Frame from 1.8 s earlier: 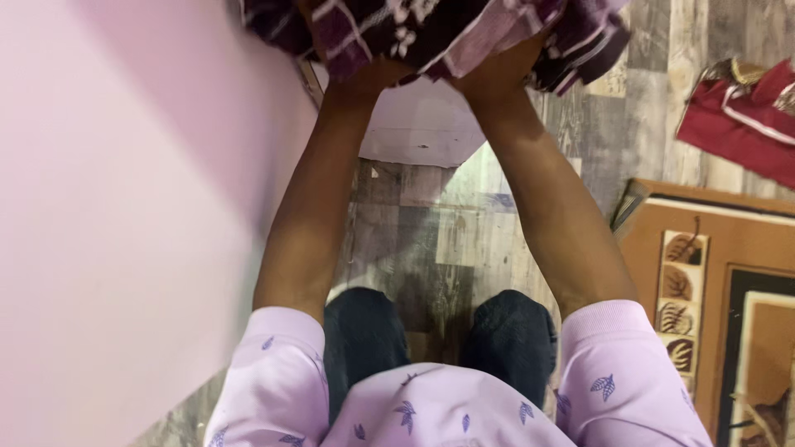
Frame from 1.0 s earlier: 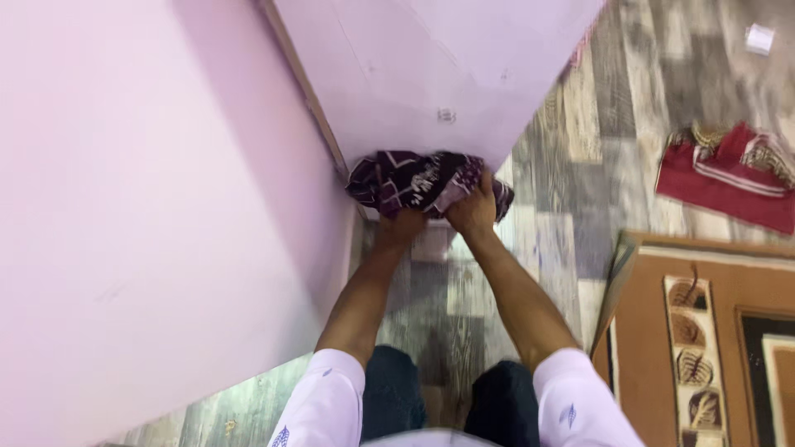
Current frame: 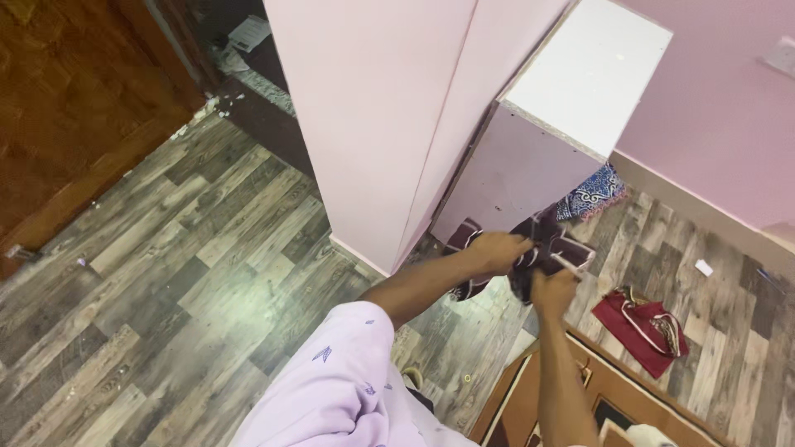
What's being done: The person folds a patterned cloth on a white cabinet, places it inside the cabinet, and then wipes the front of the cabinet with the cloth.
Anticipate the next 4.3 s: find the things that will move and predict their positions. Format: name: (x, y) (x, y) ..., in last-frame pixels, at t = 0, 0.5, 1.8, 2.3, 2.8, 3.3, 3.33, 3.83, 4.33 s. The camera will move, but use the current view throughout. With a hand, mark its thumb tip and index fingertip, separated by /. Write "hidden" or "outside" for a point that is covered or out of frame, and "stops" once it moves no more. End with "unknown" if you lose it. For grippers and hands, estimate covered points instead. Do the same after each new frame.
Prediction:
maroon patterned cloth: (532, 255) (486, 266) (565, 206) (569, 126) (593, 105) (594, 108) (592, 110) (619, 143) (688, 149)
left hand: (514, 262)/(533, 242) (467, 287)/(478, 263) (529, 173)/(539, 168) (594, 69)/(594, 74) (649, 21)/(649, 23) (674, 52)/(670, 53) (672, 55)/(669, 55) (546, 138)/(554, 133) (558, 109)/(552, 100)
right hand: (540, 266)/(563, 260) (494, 282)/(522, 268) (621, 191)/(621, 186) (632, 163)/(636, 157) (608, 135)/(618, 117) (600, 135)/(621, 113) (601, 137)/(613, 123) (739, 86)/(735, 83) outside

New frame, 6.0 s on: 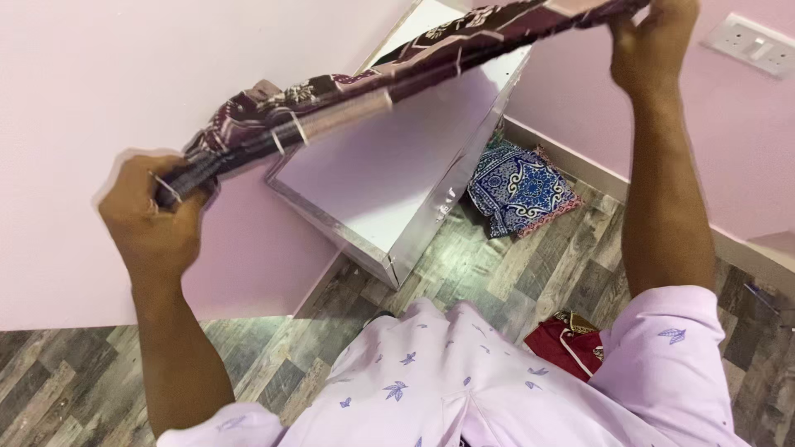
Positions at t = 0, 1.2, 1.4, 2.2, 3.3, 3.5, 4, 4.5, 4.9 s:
maroon patterned cloth: (385, 81) (379, 191) (379, 197) (387, 179) (370, 160) (356, 177) (386, 180) (385, 175) (388, 184)
left hand: (206, 175)/(190, 174) (193, 297)/(162, 300) (296, 269)/(246, 270) (339, 286)/(314, 275) (344, 222)/(291, 227) (342, 241)/(289, 250) (353, 244)/(300, 254) (355, 233)/(302, 245) (355, 235)/(301, 239)
right hand: (583, 37)/(589, 34) (474, 4)/outside (423, 65)/(419, 18) (463, 96)/(484, 62) (386, 93)/(395, 54) (374, 127)/(369, 85) (428, 119)/(423, 80) (421, 107)/(419, 70) (439, 117)/(441, 79)

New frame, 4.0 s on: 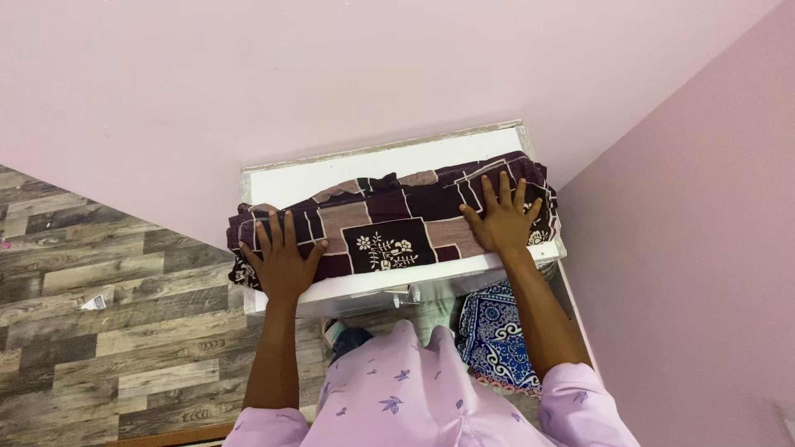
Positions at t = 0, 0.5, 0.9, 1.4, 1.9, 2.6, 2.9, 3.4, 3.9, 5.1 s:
maroon patterned cloth: (390, 221) (393, 217) (390, 225) (391, 228) (401, 210) (407, 173) (418, 180) (404, 185) (377, 236) (381, 232)
left hand: (323, 242)/(284, 214) (332, 236)/(292, 209) (332, 237)/(296, 204) (332, 251)/(302, 217) (338, 215)/(311, 175) (355, 177)/(314, 154) (382, 182)/(342, 157) (353, 190)/(320, 158) (307, 239)/(276, 208) (326, 248)/(280, 214)
right hand: (459, 208)/(485, 177) (463, 196)/(489, 168) (468, 215)/(498, 189) (474, 229)/(508, 209) (479, 211)/(516, 188) (471, 162)/(501, 133) (465, 159)/(493, 128) (462, 193)/(490, 162) (437, 254)/(463, 222) (458, 221)/(504, 198)

